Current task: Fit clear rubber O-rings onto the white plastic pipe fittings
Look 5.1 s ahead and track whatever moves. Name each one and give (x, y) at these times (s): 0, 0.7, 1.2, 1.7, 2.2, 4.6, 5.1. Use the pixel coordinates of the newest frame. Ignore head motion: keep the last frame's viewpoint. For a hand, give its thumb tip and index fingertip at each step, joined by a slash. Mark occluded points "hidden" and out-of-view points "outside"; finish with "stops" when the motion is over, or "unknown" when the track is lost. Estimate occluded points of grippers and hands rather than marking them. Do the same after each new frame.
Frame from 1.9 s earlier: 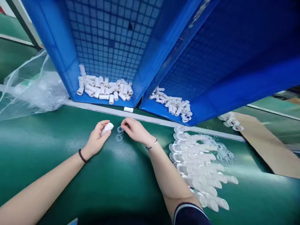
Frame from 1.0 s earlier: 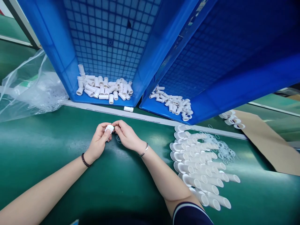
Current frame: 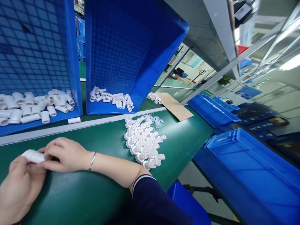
white plastic pipe fitting: (34, 156) (87, 130) (92, 129) (96, 128) stops
white plastic pipe fitting: hidden hidden (41, 117) (34, 147) (47, 155) hidden hidden
white plastic pipe fitting: hidden hidden hidden (16, 125) (16, 125) (16, 125) outside
small white plastic insert: hidden hidden hidden hidden hidden (101, 92) (99, 106)
clear rubber O-ring: hidden hidden hidden (65, 148) (55, 149) hidden hidden
left hand: (31, 156)/(35, 153) (49, 138)/(50, 132) (46, 123)/(46, 122) (35, 147)/(36, 137) (54, 154)/(52, 152) unknown
right hand: (36, 167)/(43, 161) (88, 128)/(87, 129) (86, 130)/(84, 129) (68, 143)/(67, 144) (56, 147)/(56, 149) (105, 92)/(102, 90) (101, 106)/(107, 102)

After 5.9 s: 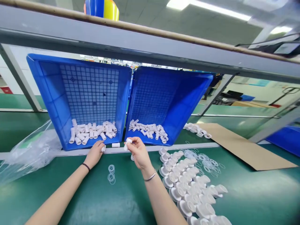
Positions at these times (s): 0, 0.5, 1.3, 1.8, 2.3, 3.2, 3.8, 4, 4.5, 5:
white plastic pipe fitting: (84, 167) (101, 169) (103, 170) (97, 165) (100, 171) (100, 172) (97, 171) (95, 166) (124, 156) (125, 155)
small white plastic insert: (128, 144) (106, 158) (104, 162) (98, 160) (103, 167) hidden hidden hidden hidden hidden
clear rubber O-ring: hidden hidden hidden (110, 169) (107, 164) (101, 167) hidden hidden hidden hidden
left hand: (100, 151)/(106, 148) (105, 170)/(104, 166) (107, 174)/(107, 167) (100, 166)/(99, 157) (105, 172)/(103, 165) (99, 166)/(102, 166) (96, 163)/(97, 161) (93, 162)/(96, 162) (100, 152)/(99, 151) (100, 150)/(97, 153)
right hand: (128, 143)/(131, 140) (105, 160)/(103, 154) (105, 161)/(105, 162) (113, 165)/(112, 164) (110, 161)/(109, 163) (104, 164)/(102, 165) (101, 168)/(102, 166) (97, 174)/(98, 172) (124, 157)/(125, 155) (120, 156)/(119, 157)

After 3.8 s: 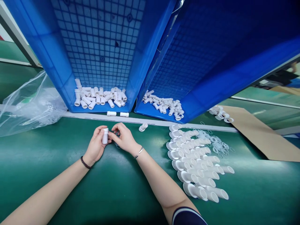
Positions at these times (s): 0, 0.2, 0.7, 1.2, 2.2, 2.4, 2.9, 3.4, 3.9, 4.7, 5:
white plastic pipe fitting: (105, 136) (102, 132) (134, 126) stops
white plastic pipe fitting: (112, 114) (112, 114) (112, 114) (107, 119) (110, 139) (109, 134) (106, 135) (107, 133) (107, 134) (105, 132) (106, 135)
left hand: (103, 129)/(104, 127) (101, 128)/(103, 128) (108, 119)/(106, 118) (107, 117)/(104, 119) (113, 141)/(112, 137) (109, 135)/(109, 131) (107, 131)/(108, 131) (109, 135)/(109, 130) (112, 135)/(110, 129) (108, 133)/(108, 125) (112, 137)/(109, 128)
right hand: (109, 135)/(110, 133) (105, 139)/(105, 137) (134, 127)/(134, 125) (129, 125)/(128, 126) (114, 132)/(113, 133) (112, 129)/(111, 131) (127, 117)/(126, 115) (156, 106)/(158, 101) (109, 134)/(106, 125) (119, 135)/(119, 136) (119, 131)/(117, 132)

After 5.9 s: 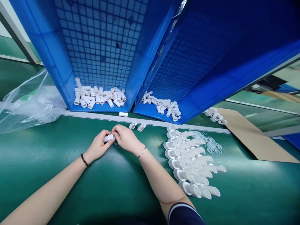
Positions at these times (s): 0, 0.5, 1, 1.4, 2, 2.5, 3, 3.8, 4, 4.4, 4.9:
white plastic pipe fitting: (109, 138) (107, 134) (103, 133) (116, 132) (139, 135) stops
white plastic pipe fitting: hidden hidden hidden hidden (93, 106) (96, 127) (112, 136) (111, 137) (110, 135) (106, 136) (108, 134)
left hand: (113, 139)/(112, 136) (108, 131)/(109, 129) (102, 126)/(103, 126) (107, 128)/(110, 127) (93, 109)/(94, 108) (95, 125)/(94, 125) (117, 136)/(116, 134) (110, 134)/(113, 133) (112, 133)/(113, 134) (105, 128)/(111, 133) (110, 132)/(111, 132)
right hand: (115, 133)/(113, 134) (113, 130)/(111, 130) (106, 138)/(107, 138) (118, 135)/(117, 135) (120, 140)/(119, 141) (120, 135)/(118, 136) (120, 131)/(119, 132) (117, 133)/(115, 133) (118, 133)/(116, 131) (156, 108)/(158, 106) (154, 105)/(158, 96)

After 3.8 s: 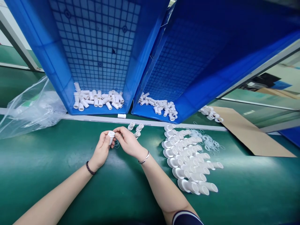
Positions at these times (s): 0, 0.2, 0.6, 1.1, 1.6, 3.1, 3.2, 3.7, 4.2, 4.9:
white plastic pipe fitting: (110, 137) (110, 136) (106, 138) (108, 136) (112, 137) (112, 140) (111, 139) (110, 141) (105, 137) (148, 133)
small white plastic insert: hidden hidden hidden (152, 103) (113, 135) (115, 140) hidden hidden hidden hidden
left hand: (109, 135)/(113, 134) (111, 134)/(112, 135) (104, 129)/(110, 134) (109, 133)/(110, 133) (115, 139)/(113, 135) (113, 143)/(114, 138) (112, 140)/(113, 135) (111, 134)/(112, 136) (102, 134)/(106, 133) (122, 120)/(125, 117)
right hand: (116, 134)/(114, 134) (117, 133)/(115, 132) (154, 109)/(155, 107) (150, 106)/(154, 97) (116, 139)/(114, 131) (118, 136)/(117, 137) (117, 135)/(116, 136) (114, 136)/(113, 135) (108, 145)/(107, 144) (150, 134)/(150, 131)

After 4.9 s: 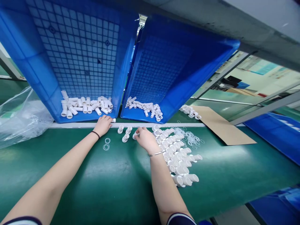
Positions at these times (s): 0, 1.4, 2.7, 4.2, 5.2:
white plastic pipe fitting: (113, 120) (100, 149) (89, 145) (96, 147) (95, 148)
left hand: (111, 124)/(114, 122) (103, 151)/(103, 149) (90, 138)/(92, 142) (102, 150)/(100, 144) (96, 141)/(99, 141)
right hand: (137, 135)/(137, 133) (103, 143)/(103, 144) (142, 114)/(144, 112) (104, 143)/(103, 144) (100, 142)/(99, 141)

